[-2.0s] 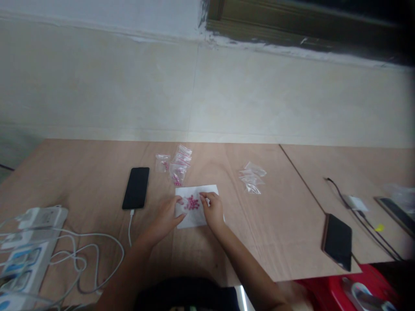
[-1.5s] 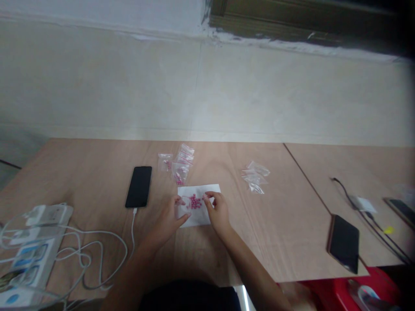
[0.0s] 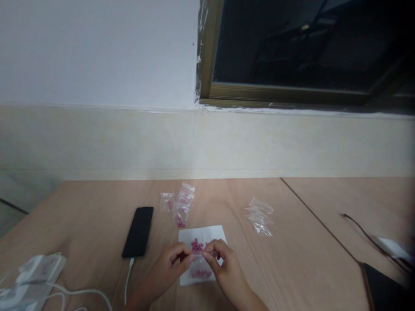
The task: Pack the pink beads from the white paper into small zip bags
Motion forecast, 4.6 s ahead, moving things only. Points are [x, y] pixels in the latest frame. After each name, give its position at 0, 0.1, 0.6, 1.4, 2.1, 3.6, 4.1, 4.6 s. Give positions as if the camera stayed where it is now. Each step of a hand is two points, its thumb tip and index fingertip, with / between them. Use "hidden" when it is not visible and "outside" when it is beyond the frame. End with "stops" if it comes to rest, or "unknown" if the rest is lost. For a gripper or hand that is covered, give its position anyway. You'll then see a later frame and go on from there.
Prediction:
small clear zip bag: [200, 264] [197, 262] [196, 259] [189, 214] [183, 219] stops
small clear zip bag: hidden hidden hidden hidden hidden hidden [259, 221] [259, 231]
left hand: [195, 258]/[193, 267] [192, 256]/[190, 265] [198, 252]/[195, 262] [152, 225]/[144, 214] [148, 224]/[139, 212] [128, 229]/[126, 229] unknown
right hand: [201, 252]/[204, 259] [202, 252]/[204, 257] [201, 250]/[203, 255] [202, 204]/[202, 211] [213, 230]/[213, 230] [266, 246]/[268, 244] [256, 233]/[265, 223] [263, 241]/[264, 234]

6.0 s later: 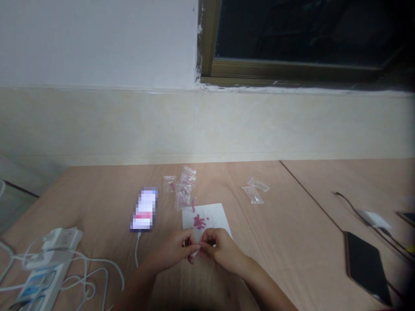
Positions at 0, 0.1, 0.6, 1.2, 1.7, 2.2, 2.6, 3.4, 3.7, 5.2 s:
small clear zip bag: [196, 249] [197, 250] [185, 231] [178, 221] [195, 236] [188, 226] [190, 227] [188, 226] [189, 228] [185, 227]
left hand: [200, 247]/[194, 252] [197, 245]/[191, 250] [180, 235]/[184, 226] [178, 218]/[181, 211] [191, 240]/[199, 230] [191, 235]/[191, 221] [194, 238]/[193, 225] [188, 236]/[188, 223] [191, 236]/[190, 225] [186, 237]/[185, 225]
right hand: [200, 245]/[202, 251] [204, 246]/[204, 251] [193, 233]/[193, 240] [190, 196]/[188, 195] [200, 233]/[200, 237] [210, 219]/[207, 216] [204, 220]/[203, 221] [202, 213]/[200, 216] [196, 218]/[196, 223] [202, 216]/[198, 215]

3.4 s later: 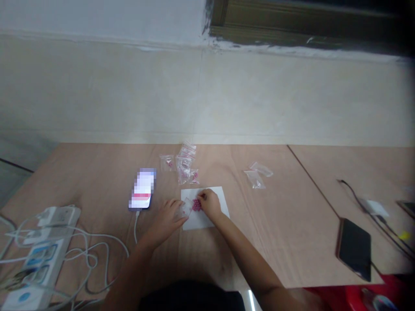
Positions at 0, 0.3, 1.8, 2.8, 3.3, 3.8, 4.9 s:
right hand: [200, 196]/[198, 198] [194, 203]/[194, 207] [200, 198]/[196, 198] [196, 201]/[193, 203] [200, 195]/[198, 198] [206, 202]/[203, 201] [196, 206]/[193, 205]

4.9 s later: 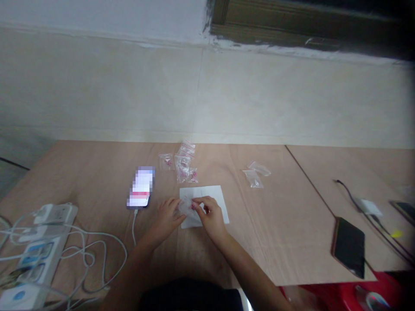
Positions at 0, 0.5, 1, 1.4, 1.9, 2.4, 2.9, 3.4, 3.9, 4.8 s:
small clear zip bag: [184, 207] [182, 207] [181, 204] [181, 207] [185, 207] [191, 210] [191, 212] [192, 209] [192, 215] [192, 216]
left hand: [185, 215]/[184, 206] [183, 215]/[183, 205] [184, 211]/[183, 202] [184, 216]/[183, 206] [187, 214]/[188, 204] [188, 215]/[192, 200] [186, 208]/[187, 211] [186, 205]/[187, 209] [184, 211]/[182, 217] [187, 213]/[185, 220]
right hand: [195, 204]/[192, 203] [203, 199]/[200, 200] [203, 200]/[199, 197] [201, 201]/[198, 200] [193, 203]/[189, 198] [198, 206]/[200, 206] [200, 205]/[200, 205] [194, 205]/[196, 207] [197, 211]/[199, 212] [199, 212]/[201, 214]

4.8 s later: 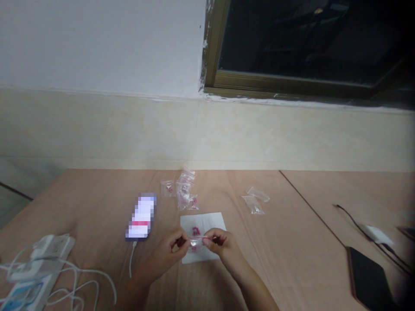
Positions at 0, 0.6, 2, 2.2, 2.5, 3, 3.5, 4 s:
small clear zip bag: [196, 244] [198, 246] hidden [186, 201] stops
small clear zip bag: [253, 204] [253, 204] [248, 199] [215, 215] [200, 236] [197, 232] [197, 239] [196, 238]
right hand: [203, 240]/[205, 243] [203, 239]/[207, 243] [248, 205]/[245, 202] [227, 221]/[222, 218] [211, 242]/[204, 240] [197, 235]/[203, 245] [206, 246]/[209, 250] [204, 246]/[208, 251]

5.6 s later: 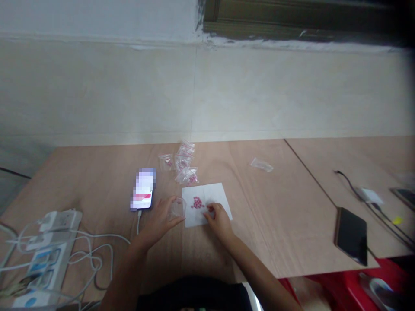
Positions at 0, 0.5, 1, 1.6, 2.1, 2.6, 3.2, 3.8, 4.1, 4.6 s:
left hand: [182, 218]/[180, 202] [186, 221]/[185, 205] [186, 222]/[185, 206] [186, 221]/[186, 205] [187, 219]/[186, 204] [190, 218]/[188, 203] [189, 215]/[187, 202] [179, 210]/[179, 198] [182, 208]/[181, 195] [182, 215]/[181, 201]
right hand: [207, 213]/[206, 209] [203, 209]/[202, 206] [203, 208]/[200, 207] [205, 204]/[201, 199] [205, 201]/[203, 204] [192, 208]/[191, 204] [193, 207]/[191, 209] [200, 199]/[196, 198] stops

